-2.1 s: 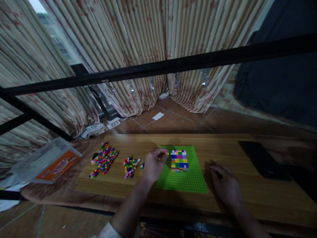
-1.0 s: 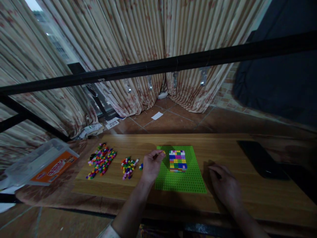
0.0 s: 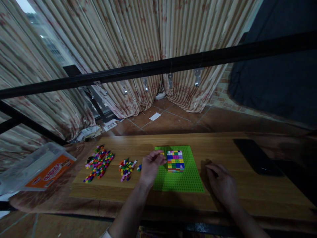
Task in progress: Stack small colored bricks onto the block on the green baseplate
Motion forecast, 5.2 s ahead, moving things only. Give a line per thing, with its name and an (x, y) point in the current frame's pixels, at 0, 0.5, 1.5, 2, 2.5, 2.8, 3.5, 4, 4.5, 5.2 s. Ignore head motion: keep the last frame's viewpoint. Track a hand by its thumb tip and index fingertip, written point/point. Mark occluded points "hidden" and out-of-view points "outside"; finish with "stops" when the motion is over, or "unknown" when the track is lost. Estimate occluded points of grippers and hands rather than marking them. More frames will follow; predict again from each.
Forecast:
small orange brick: (162, 153) (164, 153) (168, 153) (167, 152) (169, 152) (169, 152) (169, 152) hidden hidden hidden
left hand: (166, 154)/(164, 153) (166, 154)/(167, 152) (169, 154)/(169, 153) (170, 154)/(167, 150) (171, 153)/(170, 151) (171, 154)/(170, 151) (170, 154)/(170, 151) (173, 147)/(175, 150) (176, 149)/(177, 153) (175, 149)/(177, 154)
right hand: (209, 169)/(205, 168) (209, 169)/(205, 168) (208, 169)/(205, 168) (208, 169)/(206, 168) (208, 169)/(206, 168) (208, 169)/(206, 169) (208, 170)/(205, 168) (208, 170)/(205, 168) (196, 157)/(193, 155) (176, 150)/(174, 147)

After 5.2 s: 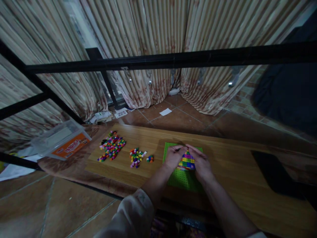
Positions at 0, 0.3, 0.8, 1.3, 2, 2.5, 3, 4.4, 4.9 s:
small blue brick: (148, 159) (148, 159) (148, 159) (148, 159) (160, 174) (177, 185) (163, 173) (169, 172) (194, 160)
left hand: (188, 147)/(189, 152) (185, 146)/(186, 148) (127, 164)/(129, 159) (126, 164)/(128, 157) (160, 177)/(161, 175) (182, 189)/(180, 192) (166, 174)/(163, 175) (169, 174)/(170, 171) (181, 165)/(184, 160)
right hand: (188, 148)/(186, 145) (191, 149)/(190, 144) (162, 172)/(158, 166) (153, 159)/(149, 159) (161, 179)/(159, 172) (181, 188)/(178, 186) (203, 175)/(202, 172) (171, 174)/(167, 173) (197, 162)/(194, 161)

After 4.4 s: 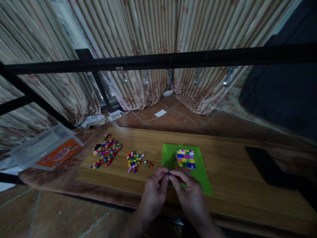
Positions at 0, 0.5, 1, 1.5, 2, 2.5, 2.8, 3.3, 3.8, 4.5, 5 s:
small blue brick: (169, 174) (194, 159) (192, 153) stops
small yellow-orange brick: (150, 163) (150, 163) (150, 163) (150, 163) (150, 163) (150, 163) (150, 163) (153, 162) (157, 161) (188, 153) (189, 153)
left hand: (170, 176)/(170, 174) (181, 166)/(184, 161) (184, 148)/(186, 145) (192, 153)/(194, 153) (191, 152)/(194, 153) (149, 160)/(149, 158) (141, 169)/(143, 166) (149, 169)/(154, 165) (157, 162)/(160, 163) (186, 155)/(190, 154) (188, 154)/(189, 157)
right hand: (172, 177)/(167, 175) (197, 162)/(194, 161) (193, 156)/(192, 156) (192, 154)/(193, 150) (192, 154)/(192, 151) (223, 171)/(221, 170) (222, 178)/(220, 176) (220, 179)/(218, 176) stops

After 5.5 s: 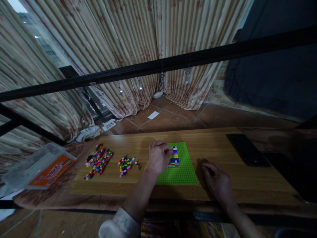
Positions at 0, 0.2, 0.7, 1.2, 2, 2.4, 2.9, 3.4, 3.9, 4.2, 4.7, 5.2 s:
small red-orange brick: (140, 167) (140, 167) (140, 167) (140, 167) hidden hidden (147, 163) (172, 150) stops
left hand: (171, 151)/(172, 152) (171, 151)/(173, 152) (172, 151)/(173, 155) (172, 152)/(174, 155) (134, 166)/(139, 163) (137, 171)/(142, 168) (145, 166)/(150, 165) (169, 153)/(173, 153) (170, 153)/(172, 151) (167, 153)/(170, 150) (169, 153)/(172, 155) (169, 154)/(173, 155)

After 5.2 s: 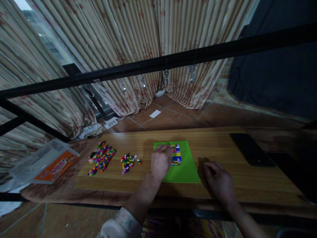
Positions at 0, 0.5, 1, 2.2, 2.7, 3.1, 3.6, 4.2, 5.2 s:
small red brick: (140, 163) (140, 163) (140, 163) (140, 163) (140, 163) (139, 162) (147, 159) (170, 147) (171, 147)
left hand: (171, 152)/(175, 153) (172, 153)/(176, 153) (170, 151)/(172, 146) (159, 143)/(161, 142) (135, 166)/(139, 165) (139, 165)/(143, 165) (147, 161)/(150, 161) (169, 151)/(172, 148) (170, 151)/(173, 150)

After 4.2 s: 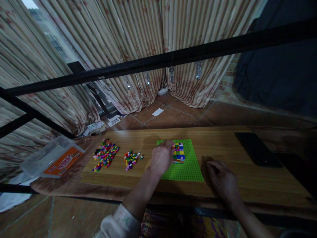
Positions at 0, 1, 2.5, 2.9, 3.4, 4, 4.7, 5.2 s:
small pale pink brick: (142, 157) (142, 157) hidden hidden hidden (172, 146) stops
left hand: (172, 149)/(175, 146) (174, 149)/(176, 148) (144, 160)/(148, 158) (140, 158)/(142, 158) (142, 155)/(144, 156) (170, 147)/(173, 148) (171, 150)/(174, 149) (170, 150)/(173, 149)

